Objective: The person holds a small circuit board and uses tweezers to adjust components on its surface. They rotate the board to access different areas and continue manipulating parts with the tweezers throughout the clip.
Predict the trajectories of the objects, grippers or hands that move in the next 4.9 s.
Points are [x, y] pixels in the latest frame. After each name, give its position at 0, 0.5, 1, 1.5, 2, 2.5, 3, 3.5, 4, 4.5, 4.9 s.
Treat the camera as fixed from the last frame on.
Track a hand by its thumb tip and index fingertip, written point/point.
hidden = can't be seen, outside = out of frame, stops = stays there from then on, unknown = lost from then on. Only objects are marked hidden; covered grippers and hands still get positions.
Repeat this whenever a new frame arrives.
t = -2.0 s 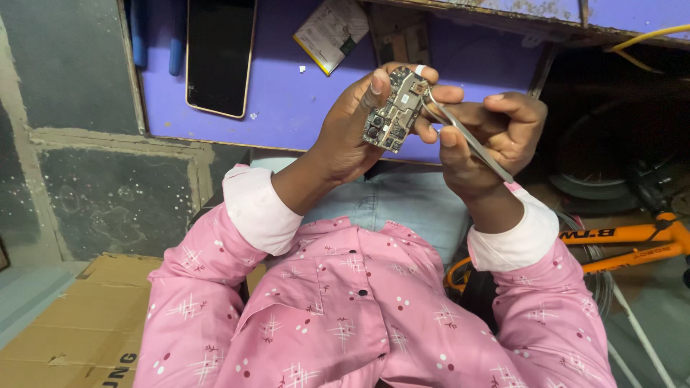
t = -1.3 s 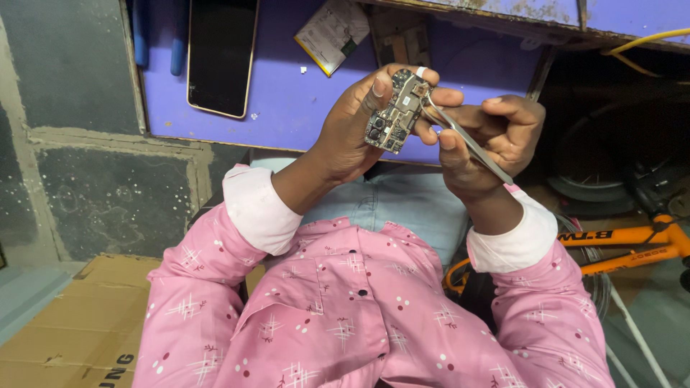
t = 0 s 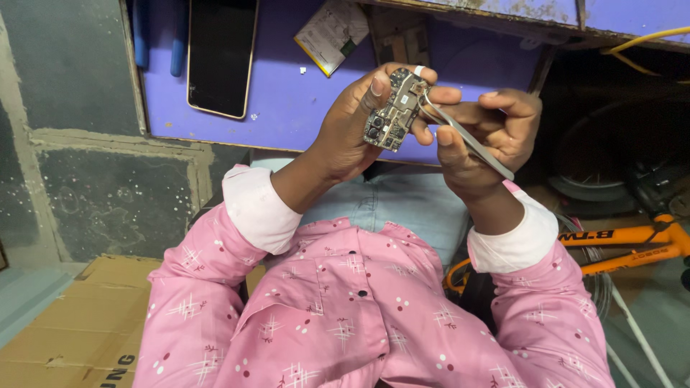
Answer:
small phone circuit board: [395, 109] [398, 109] [399, 109] [400, 111] [402, 113] [393, 89] [401, 89] [410, 102] [421, 133] [442, 146] [389, 93]
curved metal tweezers: [468, 137] [473, 132] [477, 131] [478, 124] [484, 128] [496, 105] [491, 95] [477, 95] [486, 128] [499, 137] [594, 131]
left hand: [373, 78]/[425, 83] [376, 79]/[430, 79] [378, 77]/[430, 77] [381, 83]/[433, 81] [382, 84]/[435, 81] [377, 51]/[411, 40] [360, 39]/[414, 33] [394, 135]/[429, 50] [417, 161]/[449, 90] [415, 174]/[461, 123] [338, 90]/[442, 70]
right hand: [440, 134]/[488, 99] [450, 131]/[494, 101] [454, 125]/[492, 96] [456, 120]/[488, 88] [464, 122]/[502, 81] [498, 122]/[495, 85] [469, 94]/[476, 65] [419, 129]/[444, 87] [444, 146]/[451, 125] [464, 139]/[481, 122] [591, 143]/[581, 65]

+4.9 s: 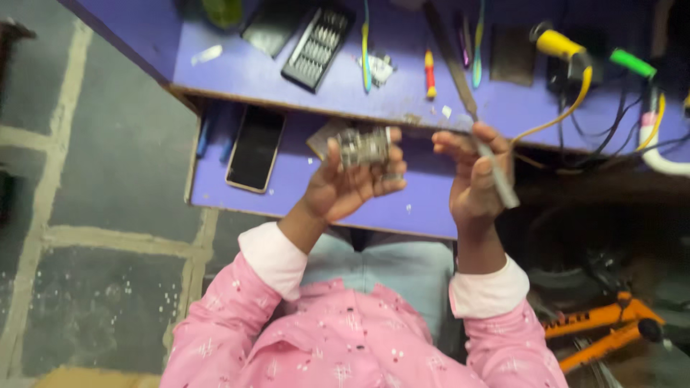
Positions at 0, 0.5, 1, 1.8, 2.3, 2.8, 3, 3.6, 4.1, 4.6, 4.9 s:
small phone circuit board: [362, 149] [362, 151] [369, 152] [368, 157] [370, 158] [371, 157] stops
curved metal tweezers: [492, 165] [433, 181] [424, 184] [427, 192] [430, 195] [429, 194] [431, 193] [441, 194] [437, 197] [433, 197] [444, 194]
left hand: [328, 143]/[396, 137] [328, 144]/[389, 134] [332, 150]/[388, 138] [330, 155]/[388, 143] [332, 156]/[390, 145] stops
right hand: [489, 169]/[477, 130] [421, 179]/[426, 161] [402, 182]/[423, 166] [406, 190]/[424, 173] [406, 188]/[422, 177] [405, 185]/[418, 176] [407, 185]/[421, 177] [421, 195]/[437, 177] [413, 196]/[427, 182] [410, 193]/[421, 182] [424, 194]/[438, 178]

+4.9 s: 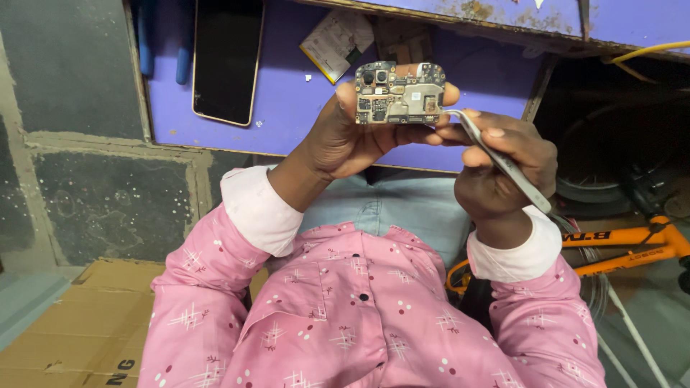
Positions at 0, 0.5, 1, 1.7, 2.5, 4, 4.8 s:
curved metal tweezers: [500, 160] [498, 166] [490, 165] [496, 169] [499, 172] [486, 163] [474, 152]
left hand: [339, 93]/[427, 75] [335, 94]/[420, 72] [338, 102]/[422, 77] [338, 102]/[428, 81] [337, 109]/[431, 85] [341, 109]/[435, 89] [337, 99]/[422, 71]
right hand: [469, 157]/[494, 131] [460, 155]/[485, 132] [454, 149]/[476, 136] [461, 154]/[489, 136] [464, 168]/[493, 147] [461, 156]/[471, 125] [449, 137]/[460, 118]

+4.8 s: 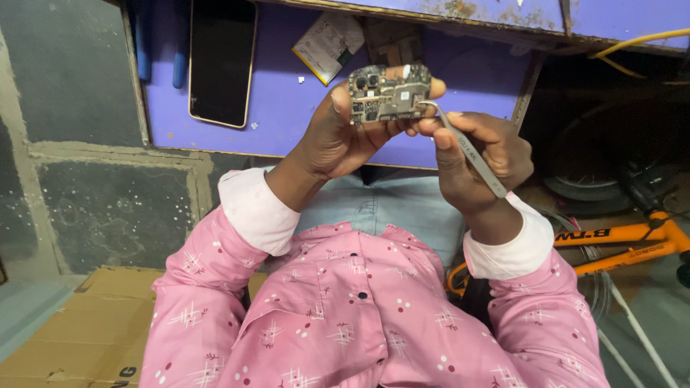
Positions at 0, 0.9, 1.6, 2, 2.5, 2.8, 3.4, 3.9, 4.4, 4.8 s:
small phone circuit board: [389, 95] [389, 92] [392, 98] [389, 93] [392, 97] [389, 103] [397, 108] [402, 114] [403, 115] [400, 104]
curved metal tweezers: [469, 149] [460, 152] [471, 149] [469, 145] [479, 155] [487, 157] [496, 147] [505, 138] [512, 143] [510, 151]
left hand: [331, 99]/[415, 71] [331, 95]/[414, 70] [332, 107]/[422, 86] [334, 94]/[416, 74] [332, 98]/[417, 76] [328, 110]/[419, 86] [340, 115]/[420, 85] [352, 127]/[423, 96] [359, 125]/[424, 98] [344, 103]/[421, 89]
right hand: [443, 135]/[454, 115] [433, 139]/[446, 121] [445, 138]/[460, 117] [442, 131]/[456, 112] [454, 153]/[469, 121] [458, 148]/[481, 120] [446, 148]/[467, 113] [449, 130]/[466, 115] [447, 139]/[463, 119] [443, 152]/[469, 115]

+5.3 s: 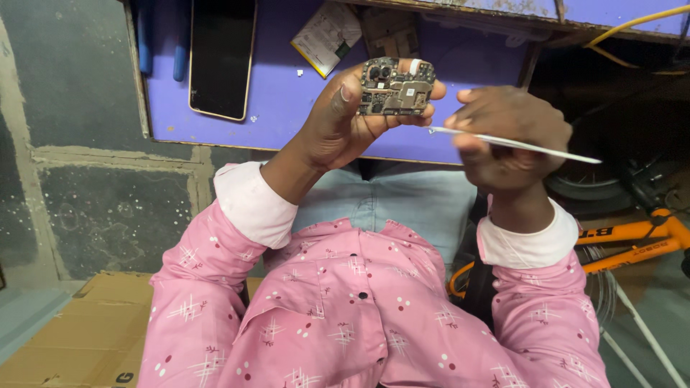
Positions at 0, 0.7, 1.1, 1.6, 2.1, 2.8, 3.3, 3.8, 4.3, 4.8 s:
small phone circuit board: [396, 89] [399, 87] [401, 89] [401, 88] [401, 85] [405, 90] [406, 91] [414, 61] [403, 79] [400, 75]
curved metal tweezers: [515, 144] [498, 143] [486, 147] [499, 154] [492, 146] [491, 161] [475, 151] [475, 122] [476, 145] [459, 144]
left hand: [344, 87]/[417, 72] [344, 75]/[419, 70] [347, 80]/[421, 70] [347, 79]/[422, 73] [343, 74]/[423, 69] [367, 89]/[425, 58] [408, 118]/[407, 56] [409, 93]/[403, 30] [381, 103]/[399, 53] [374, 89]/[402, 52]
right hand: [455, 137]/[463, 124] [455, 127]/[474, 106] [440, 128]/[454, 113] [452, 131]/[461, 119] [462, 151]/[476, 118] [458, 141]/[474, 121] [449, 136]/[466, 118] [446, 105]/[468, 74] [456, 142]/[471, 107] [430, 133]/[457, 113]

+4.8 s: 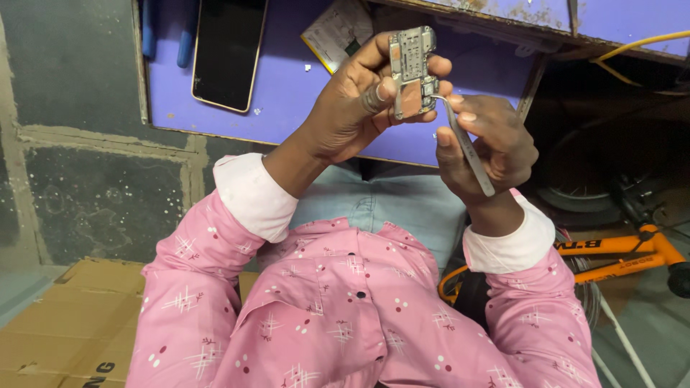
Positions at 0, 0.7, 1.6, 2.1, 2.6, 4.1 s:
small phone circuit board: [413, 73] [415, 81] [417, 85] [422, 86] [422, 89] [431, 102]
curved metal tweezers: [467, 145] [462, 147] [470, 144] [483, 141] [493, 132] [506, 145]
left hand: [388, 85]/[415, 51] [396, 105]/[418, 54] [394, 106]/[422, 62] [396, 108]/[426, 63] [396, 110]/[425, 67] [408, 115]/[436, 87]
right hand: [439, 133]/[467, 115] [431, 128]/[458, 117] [433, 127]/[457, 120] [445, 126]/[466, 116] [451, 123]/[469, 108] [448, 142]/[469, 122]

